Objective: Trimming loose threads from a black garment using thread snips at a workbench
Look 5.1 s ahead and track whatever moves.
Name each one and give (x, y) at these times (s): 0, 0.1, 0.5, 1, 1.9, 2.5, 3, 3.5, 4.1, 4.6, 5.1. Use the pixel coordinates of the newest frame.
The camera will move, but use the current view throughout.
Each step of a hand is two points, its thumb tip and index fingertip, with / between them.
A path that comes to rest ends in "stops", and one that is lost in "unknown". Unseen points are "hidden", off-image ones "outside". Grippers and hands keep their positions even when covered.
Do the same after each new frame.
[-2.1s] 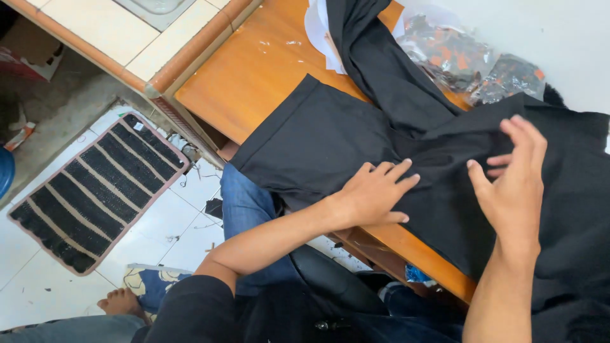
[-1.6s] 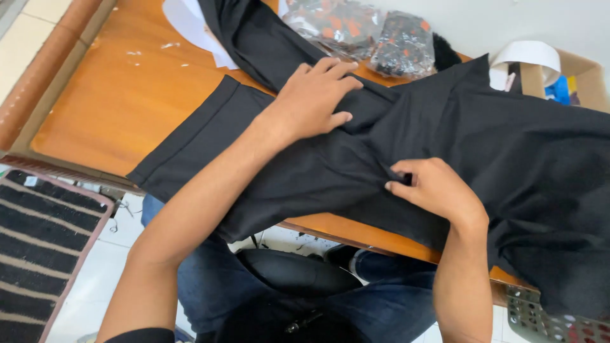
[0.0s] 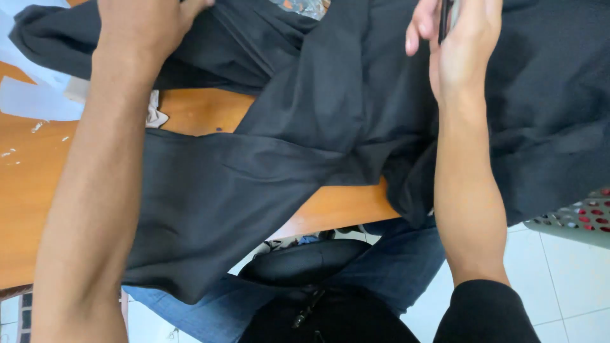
black garment: (353, 105) (355, 105) (364, 107) (342, 110) (291, 103) (293, 93) (319, 155) (354, 128) (358, 142) (287, 131) (265, 146)
metal thread snips: (447, 17) (438, 41) (433, 120) (492, 124) (524, 98) (438, 105) (311, 116) (310, 64) (306, 63) (257, 167) (269, 122)
right hand: outside (445, 40)/(435, 73) (401, 144)/(439, 137) (456, 126)/(480, 136) (498, 97)/(491, 97) unknown

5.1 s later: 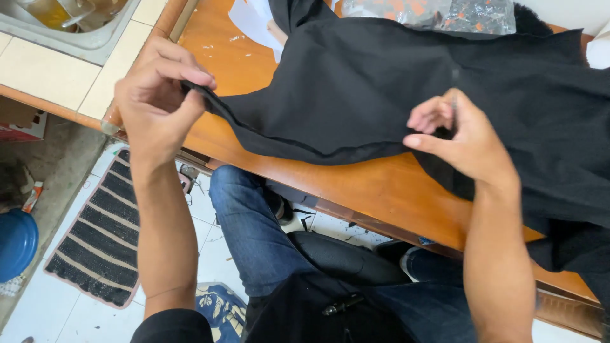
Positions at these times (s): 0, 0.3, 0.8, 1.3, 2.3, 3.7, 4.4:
black garment: (467, 110) (432, 116) (407, 113) (420, 117) (478, 108) (501, 111) (514, 120)
metal thread snips: (455, 100) (346, 117) (293, 156) (347, 118) (435, 69) (509, 151) outside
left hand: (202, 83)/(207, 78) (198, 102)/(209, 94) (205, 152)/(217, 157) (266, 162)/(267, 159) (251, 130)/(246, 101) (396, 128)/(403, 125) (363, 90)/(341, 94)
right hand: (408, 141)/(442, 124) (317, 150)/(350, 134) (287, 190)/(304, 169) (324, 154)/(346, 136) (389, 117)/(428, 95) (468, 167)/(504, 158) (594, 199)/outside

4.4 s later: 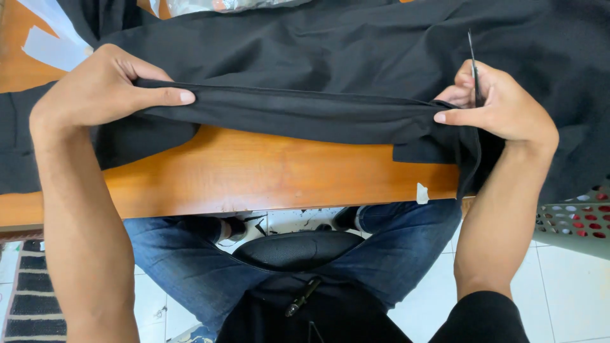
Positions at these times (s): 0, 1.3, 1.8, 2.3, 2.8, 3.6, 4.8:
black garment: (343, 76) (360, 81) (375, 84) (370, 90) (355, 86) (397, 96) (388, 107)
metal thread snips: (474, 71) (321, 171) hidden hidden hidden (323, 160) (323, 160)
left hand: (191, 98)/(173, 110) (350, 151)/(342, 143) (387, 149)/(386, 145) (361, 155)/(367, 147) (367, 140)/(368, 142) (401, 75)/(370, 94) (419, 237)/(416, 239)
right hand: (441, 120)/(469, 92) (309, 174)/(324, 167) (324, 174)/(327, 159) (388, 201)/(415, 181) (443, 184)/(439, 177) (579, 132)/(555, 118) (549, 185)/(564, 181)

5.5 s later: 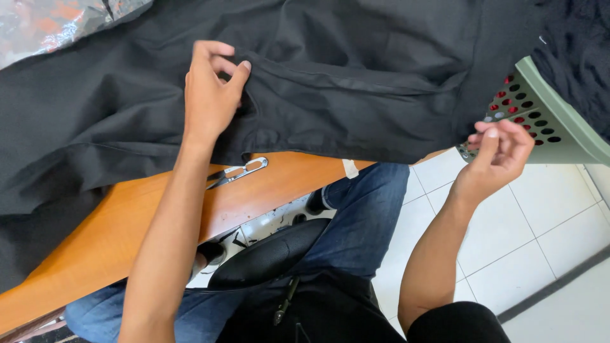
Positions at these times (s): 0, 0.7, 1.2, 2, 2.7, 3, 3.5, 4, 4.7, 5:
black garment: (276, 86) (274, 81) (195, 51) (192, 82) (169, 26) (116, 49) (105, 102) (94, 115) (116, 95) (132, 92)
left hand: (243, 63)/(232, 66) (248, 71)/(257, 60) outside (46, 43)/(34, 37) outside outside (41, 66)/outside (96, 46)/(97, 60) (94, 49)/(99, 58) (96, 45)/(90, 54)
right hand: (494, 129)/(500, 127) (498, 112)/(514, 100) outside (346, 7)/outside outside outside (176, 16)/(165, 2) (141, 83)/(138, 66) (227, 192)/(208, 175) (240, 176)/(224, 165)

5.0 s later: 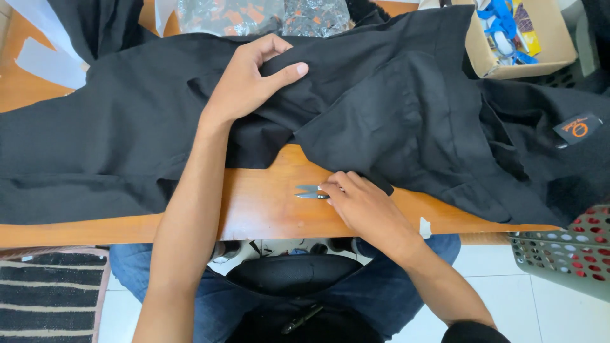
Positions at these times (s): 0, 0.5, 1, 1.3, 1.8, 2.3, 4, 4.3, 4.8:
black garment: (305, 105) (310, 107) (302, 105) (318, 96) (306, 118) (292, 140) (297, 139) (303, 136) (304, 134)
metal thread snips: (319, 192) (433, 153) (475, 67) (500, 121) (555, 238) (413, 236) (460, 141) (467, 105) (439, 90)
left hand: (304, 64)/(292, 67) (303, 118)/(294, 112) (314, 139)/(314, 131) (281, 75)/(315, 69) (321, 142)/(330, 128) (328, 229)/(307, 228) (295, 335)/outside (351, 148)/(312, 149) (349, 107)/(346, 113)
right hand: (334, 200)/(324, 185) (420, 161)/(420, 150) (439, 74)/(477, 82) (505, 72)/(554, 58) (460, 224)/(495, 189) (390, 248)/(377, 236) (433, 153)/(429, 154) (438, 126)/(426, 119) (392, 110)/(394, 103)

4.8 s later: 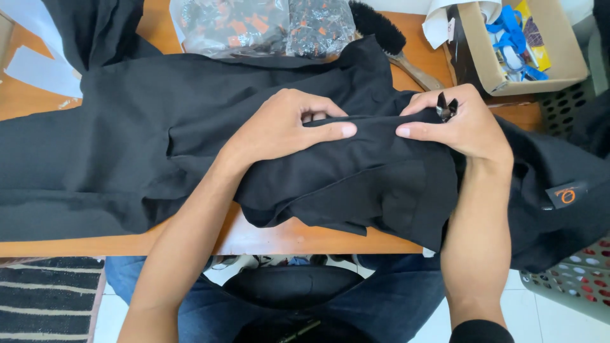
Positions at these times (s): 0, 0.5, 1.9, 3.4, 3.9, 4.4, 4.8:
black garment: (305, 152) (313, 155) (314, 156) (280, 131) (277, 134) (271, 136) (266, 141)
metal thread snips: (446, 108) (443, 105) (469, 98) (506, 74) (506, 80) (429, 80) (348, 80)
left hand: (352, 129)/(349, 133) (356, 108)/(314, 123) (352, 131)/(349, 135) (248, 88)/(242, 89) (250, 83)/(237, 75) (270, 97)/(270, 98) (279, 98)/(273, 97)
right hand: (397, 130)/(399, 122) (399, 117)/(398, 115) (424, 89)/(429, 96) (484, 62)/(482, 67) (479, 72)/(483, 68) (469, 36)/(479, 34) (310, 100)/(312, 97)

